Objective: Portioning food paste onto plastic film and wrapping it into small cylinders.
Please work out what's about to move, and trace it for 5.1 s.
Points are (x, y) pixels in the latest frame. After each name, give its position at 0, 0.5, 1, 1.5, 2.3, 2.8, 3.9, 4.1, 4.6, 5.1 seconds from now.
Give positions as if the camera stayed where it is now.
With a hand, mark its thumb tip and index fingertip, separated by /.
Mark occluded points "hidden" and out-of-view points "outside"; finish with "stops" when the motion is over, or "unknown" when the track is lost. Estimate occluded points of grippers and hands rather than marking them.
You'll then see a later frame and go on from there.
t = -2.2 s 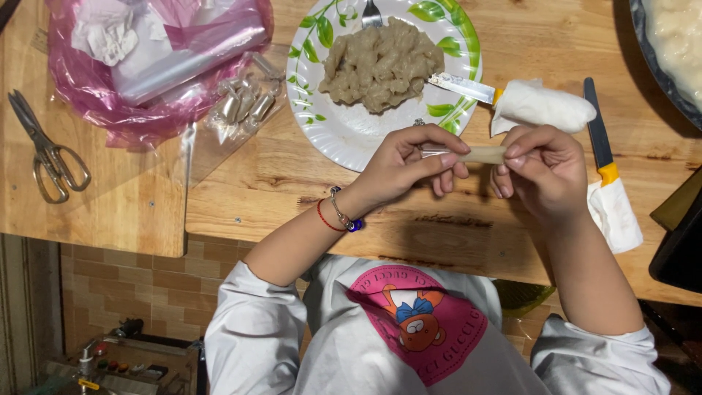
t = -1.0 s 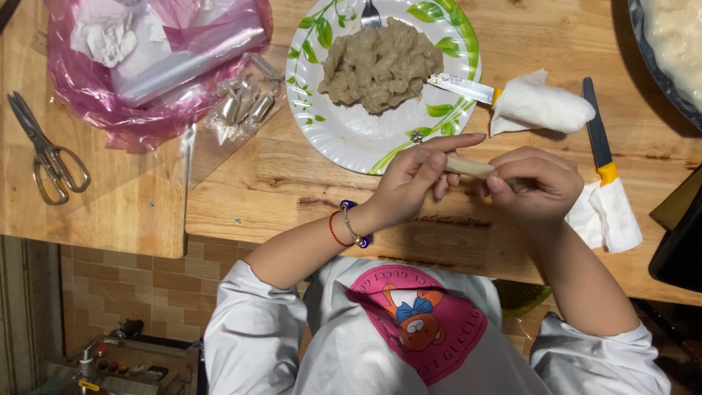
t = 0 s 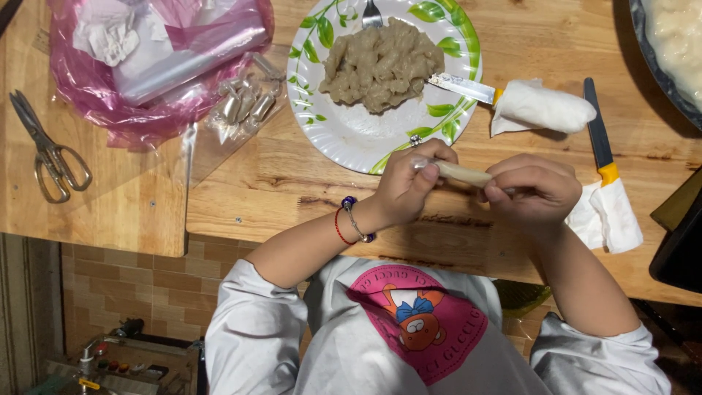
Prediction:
left hand: (434, 164)/(451, 169) (431, 159)/(432, 175) (433, 156)/(437, 163) (429, 161)/(429, 175) (446, 168)/(440, 178) (438, 161)/(438, 170) (435, 164)/(432, 174) (427, 160)/(425, 173) (436, 164)/(429, 175) (440, 165)/(432, 179)
right hand: (485, 183)/(496, 184) (481, 181)/(492, 185) (481, 180)/(493, 184) (483, 181)/(495, 187) (480, 182)/(495, 190) (484, 181)/(498, 189) (487, 195)/(497, 187) (539, 196)/(514, 155) (503, 179)/(483, 190) (508, 183)/(493, 195)

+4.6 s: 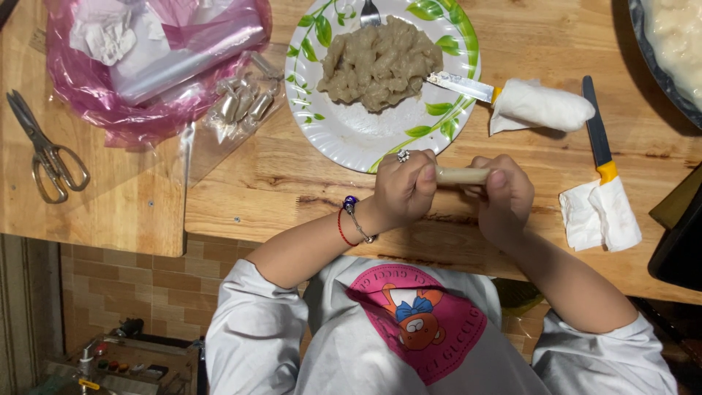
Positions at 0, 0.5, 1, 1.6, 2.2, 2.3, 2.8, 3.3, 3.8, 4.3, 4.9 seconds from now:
left hand: (434, 163)/(427, 174) (438, 165)/(430, 178) (439, 169)/(428, 180) (441, 169)/(428, 179) (439, 170)/(428, 181) (438, 167)/(427, 180) (445, 186)/(444, 184) (439, 167)/(435, 182) (444, 174)/(430, 183) (437, 171)/(432, 182) (436, 181)/(428, 190)
right hand: (501, 178)/(481, 189) (506, 182)/(491, 195) (490, 183)/(488, 190) (486, 176)/(488, 185) (487, 173)/(491, 185) (489, 179)/(488, 189) (510, 179)/(494, 190) (504, 177)/(491, 190) (530, 194)/(485, 189) (499, 176)/(482, 181) (490, 181)/(488, 187)

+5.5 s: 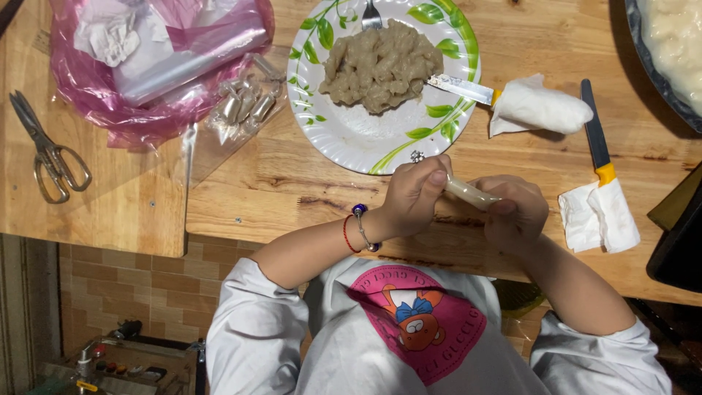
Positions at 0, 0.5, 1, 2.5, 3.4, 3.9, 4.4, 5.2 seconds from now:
left hand: (445, 174)/(444, 185) (445, 183)/(430, 195) (452, 190)/(428, 199) (465, 208)/(451, 205) (470, 209)/(447, 210) (463, 214)/(440, 206) (451, 199)/(436, 208) (444, 198)/(426, 209)
right hand: (497, 207)/(483, 204) (487, 184)/(493, 195) (486, 174)/(496, 191) (471, 206)/(466, 142) (485, 176)/(450, 160) (467, 180)/(473, 166) (481, 190)/(482, 182) (476, 206)/(478, 192)

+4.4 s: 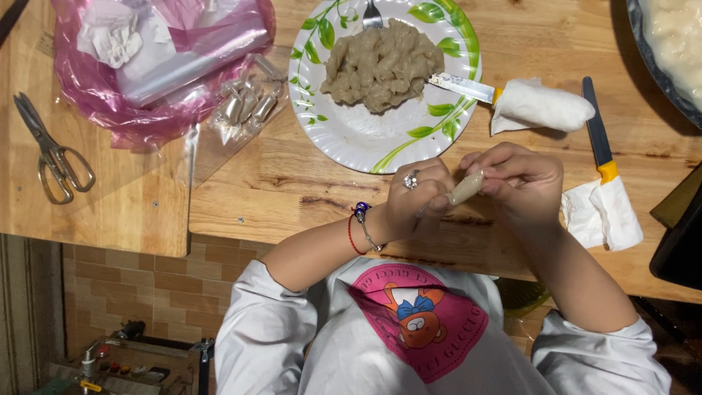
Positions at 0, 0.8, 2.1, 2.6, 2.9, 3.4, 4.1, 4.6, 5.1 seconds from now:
beige paste roll in clear plastic film: (465, 188) (462, 201) (463, 196) (470, 187) (464, 191) (464, 184) (473, 173) (472, 184) (464, 193)
left hand: (451, 195)/(437, 204) (444, 194)/(426, 205) (443, 187)/(427, 197) (448, 202)/(437, 187) (451, 206)/(445, 191) (447, 168)/(437, 183) (454, 169)/(451, 177) (449, 181)/(448, 185) (440, 205)/(434, 199)
right hand: (481, 186)/(483, 179) (477, 202)/(478, 189) (479, 203)/(485, 185) (500, 199)/(499, 180) (488, 199)/(490, 183) (473, 195)/(488, 183) (500, 180)/(506, 168) (498, 189)/(501, 174) (494, 198)/(495, 181)

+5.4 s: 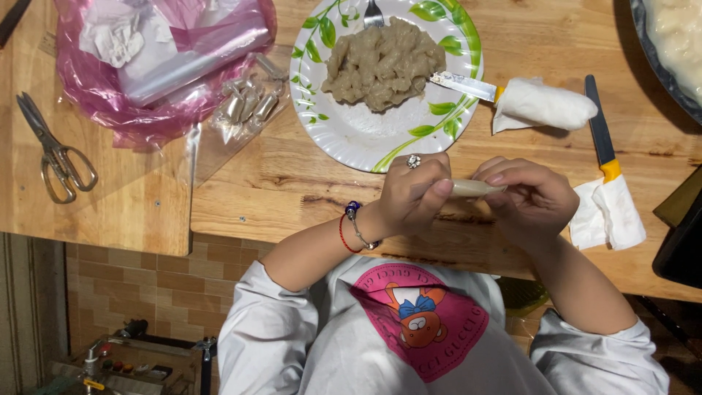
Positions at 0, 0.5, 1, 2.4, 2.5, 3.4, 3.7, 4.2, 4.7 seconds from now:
beige paste roll in clear plastic film: (469, 188) (470, 187) (474, 203) (478, 232) (474, 222) (473, 248) (453, 270) (452, 271) (494, 181)
left hand: (451, 180)/(441, 191) (450, 181)/(448, 185) (458, 205)/(444, 209) (453, 231)/(443, 226) (451, 212)/(435, 219) (443, 258)/(439, 245) (423, 277)/(424, 266) (430, 280)/(451, 273) (477, 195)/(485, 164)
right hand: (489, 196)/(496, 180) (496, 196)/(500, 180) (486, 194)/(497, 187) (493, 240)/(491, 222) (497, 236)/(495, 210) (484, 252)/(483, 236) (462, 271)/(460, 258) (464, 278)/(456, 265) (493, 184)/(512, 178)

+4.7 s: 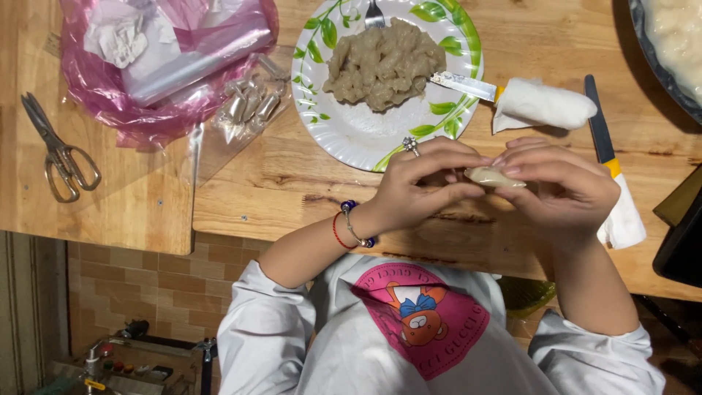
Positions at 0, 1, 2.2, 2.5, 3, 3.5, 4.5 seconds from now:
beige paste roll in clear plastic film: (494, 178) (487, 179) (484, 173) (485, 177) (487, 177) (490, 176) (471, 167)
left hand: (477, 192)/(484, 161) (470, 185)/(474, 168) (472, 183)/(473, 164) (474, 186)/(476, 166) (471, 187)/(479, 168) (476, 186)/(482, 165) (471, 171)/(472, 156)
right hand: (493, 181)/(511, 175) (489, 187)/(495, 170) (490, 185)/(498, 165) (489, 187)/(496, 164) (484, 191)/(493, 163) (490, 190)/(494, 165) (484, 163)/(481, 159)

